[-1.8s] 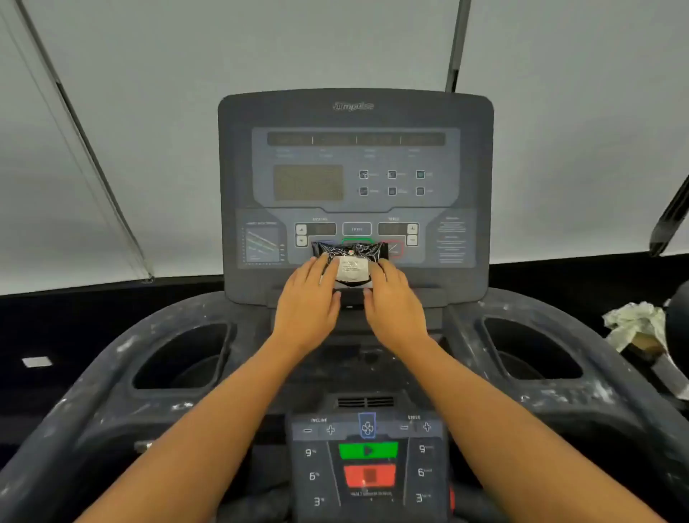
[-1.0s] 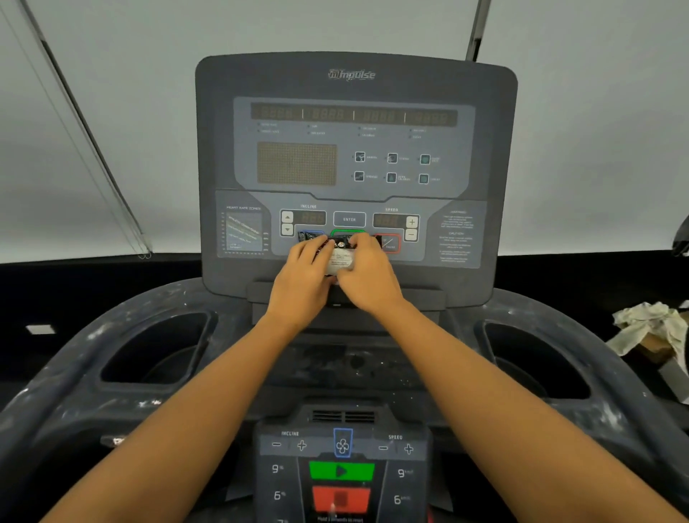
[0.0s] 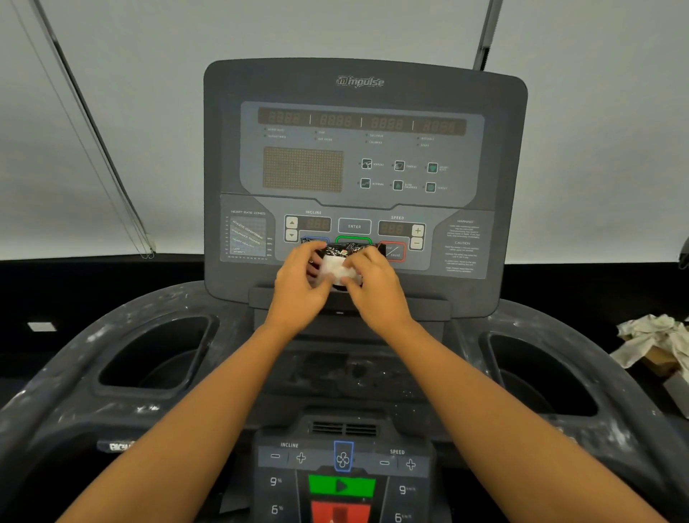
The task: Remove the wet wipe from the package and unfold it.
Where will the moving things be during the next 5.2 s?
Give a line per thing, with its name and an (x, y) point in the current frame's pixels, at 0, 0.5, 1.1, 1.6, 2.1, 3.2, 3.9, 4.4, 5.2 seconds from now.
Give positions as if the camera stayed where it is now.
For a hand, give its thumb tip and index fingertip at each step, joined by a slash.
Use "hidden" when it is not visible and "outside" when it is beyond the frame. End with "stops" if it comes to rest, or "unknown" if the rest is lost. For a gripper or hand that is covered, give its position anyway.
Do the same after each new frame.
white wet wipe: (338, 270) (350, 266) (355, 282) (359, 278) (362, 274) (354, 264) (405, 450) outside outside
black and white wet wipe package: (341, 261) (338, 264) (344, 264) (344, 264) (344, 265) (339, 301) stops
left hand: (330, 275)/(328, 248) (334, 282)/(335, 254) (343, 288)/(332, 241) (332, 266)/(333, 240) (337, 254)/(335, 228) (364, 225)/(361, 232) (362, 421)/(374, 427) (340, 508)/(331, 514) (275, 507)/(261, 507)
right hand: (346, 279)/(346, 265) (366, 257)/(367, 256) (348, 268)/(363, 274) (360, 272)/(360, 254) (375, 255)/(361, 250) (351, 255)/(348, 250) (419, 452)/(429, 446) outside outside

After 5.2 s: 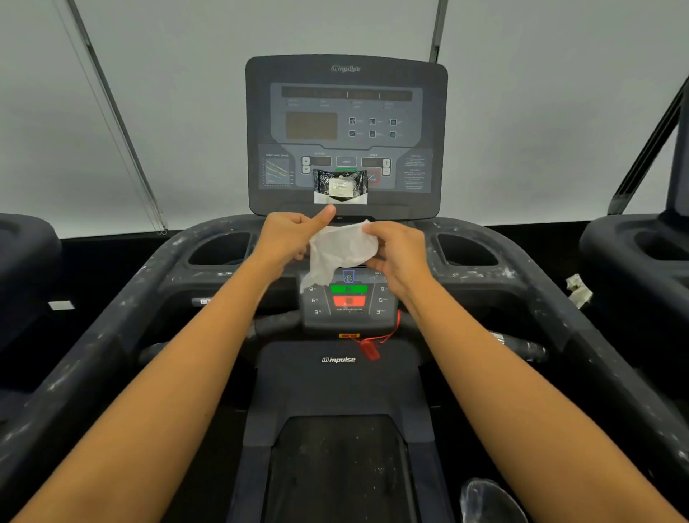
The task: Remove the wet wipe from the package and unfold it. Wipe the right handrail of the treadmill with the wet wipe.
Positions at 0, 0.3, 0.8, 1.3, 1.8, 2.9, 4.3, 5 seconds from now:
white wet wipe: (340, 248) (349, 268) (330, 281) (362, 246) (349, 245) (353, 223) (575, 461) outside
left hand: (332, 205)/(321, 233) (344, 236)/(339, 247) (339, 222)/(333, 239) (324, 243)/(323, 235) (323, 222)/(295, 201) (306, 211)/(300, 184) (612, 446)/(568, 439) outside
right hand: (363, 232)/(362, 230) (388, 228)/(381, 227) (343, 250)/(345, 261) (394, 220)/(381, 235) (390, 213)/(395, 238) (375, 210)/(385, 205) (631, 419)/(621, 410) outside

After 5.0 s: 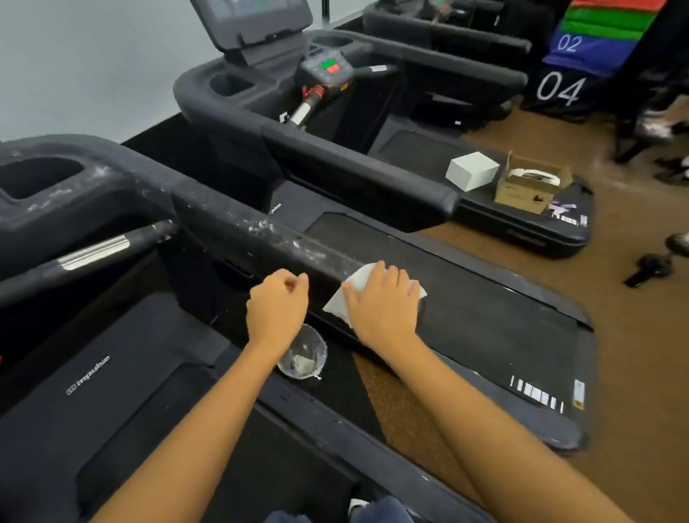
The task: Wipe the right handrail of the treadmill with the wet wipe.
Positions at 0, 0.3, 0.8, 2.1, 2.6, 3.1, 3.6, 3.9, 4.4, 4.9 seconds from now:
white wet wipe: (361, 289) (339, 273) (327, 279) (347, 287) (361, 295) (352, 291) (359, 296) (372, 287) (393, 275) (420, 297)
left hand: (303, 273)/(304, 289) (319, 238)/(324, 232) (311, 239)/(320, 239) (305, 232)/(315, 237) (311, 240)/(320, 236) stops
right hand: (349, 284)/(385, 265) (327, 261)/(358, 273) (329, 244)/(344, 265) (352, 258)/(366, 274) (368, 268)/(382, 282) (358, 262)/(370, 276) (363, 265)/(369, 263) (359, 247)/(362, 269) (333, 270)/(363, 274) (381, 289)/(410, 284)

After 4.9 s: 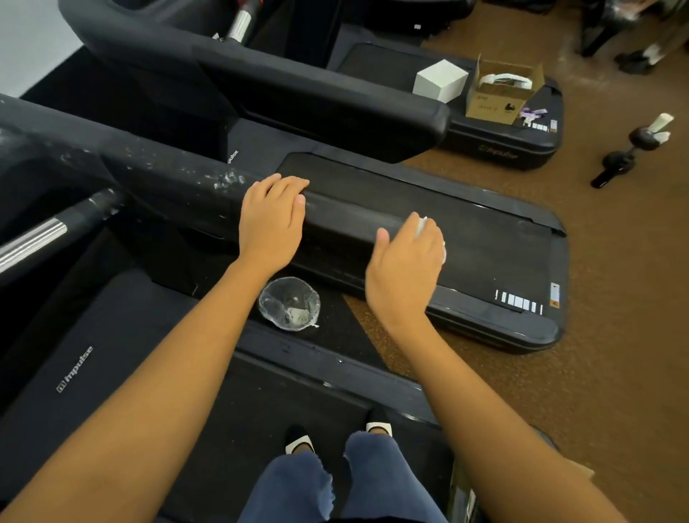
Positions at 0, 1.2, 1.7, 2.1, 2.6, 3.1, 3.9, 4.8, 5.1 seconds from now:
white wet wipe: (428, 235) (345, 203) (345, 222) (323, 269) (345, 272) (327, 271) (321, 256) (245, 239) (263, 240)
left hand: (294, 192)/(303, 180) (291, 194)/(300, 177) (349, 246)/(367, 237) (318, 228)/(342, 244) (361, 263)/(366, 265) (345, 261)/(352, 257) (344, 253)/(354, 250) (260, 232)/(271, 237) (267, 232)/(280, 237)
right hand: (385, 234)/(414, 222) (301, 223)/(328, 188) (352, 268)/(340, 247) (355, 193)/(349, 189) (347, 196)/(346, 202) (344, 195)/(347, 212) (339, 196)/(337, 203) (338, 191)/(343, 212) (339, 187)/(345, 212)

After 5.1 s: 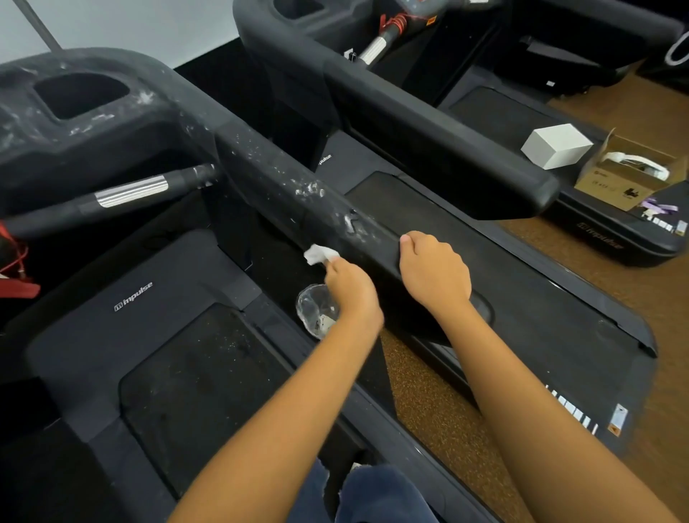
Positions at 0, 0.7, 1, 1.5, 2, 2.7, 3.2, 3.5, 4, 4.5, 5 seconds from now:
white wet wipe: (321, 256) (360, 243) (385, 234) (386, 233) (385, 228) (362, 209) (346, 198) (358, 213) (333, 185) (318, 188) (337, 200)
left hand: (327, 251)/(337, 257) (385, 231)/(357, 218) (308, 190)/(317, 172) (309, 177)/(316, 162) (301, 173)/(316, 167) (292, 163)/(307, 158) (274, 153)/(291, 148) (273, 152)/(289, 146) (260, 143)/(275, 138) (247, 131)/(260, 125) (245, 132)/(259, 124)
right hand: (412, 231)/(409, 256) (425, 212)/(426, 193) (324, 233)/(367, 209) (327, 202)/(353, 220) (319, 200)/(353, 211) (302, 185)/(324, 200) (284, 172)/(312, 184) (310, 199)/(345, 188) (276, 181)/(306, 175) (253, 140)/(280, 160) (299, 147)/(308, 172)

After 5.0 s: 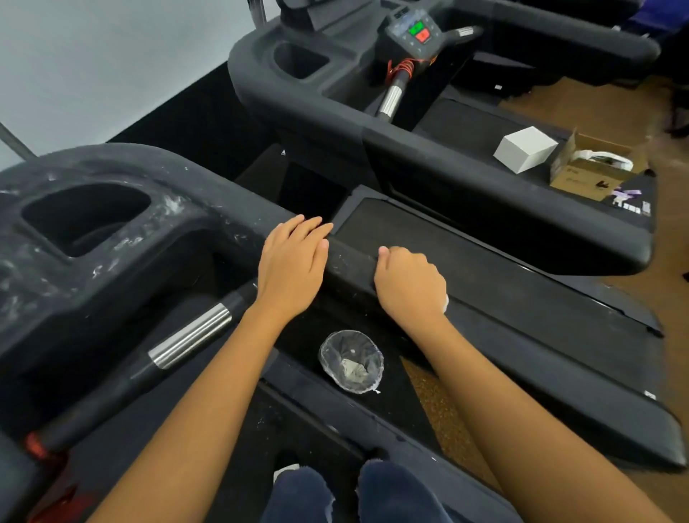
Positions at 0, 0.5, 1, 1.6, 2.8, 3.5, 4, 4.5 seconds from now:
white wet wipe: (445, 302) (367, 287) (388, 292) (404, 311) (359, 270) (319, 251) (304, 241) (331, 253)
left hand: (319, 237)/(326, 220) (318, 236)/(325, 220) (369, 266)/(370, 245) (355, 321)/(372, 301) (305, 226)/(311, 214) (294, 214)/(308, 211) (281, 212)/(300, 207) (281, 217)/(293, 206)
right hand: (388, 246)/(393, 267) (384, 277)/(370, 243) (395, 260)/(399, 269) (428, 245)/(431, 254) (332, 241)/(355, 259) (318, 233)/(340, 248) (309, 225)/(310, 216) (321, 216)/(325, 227)

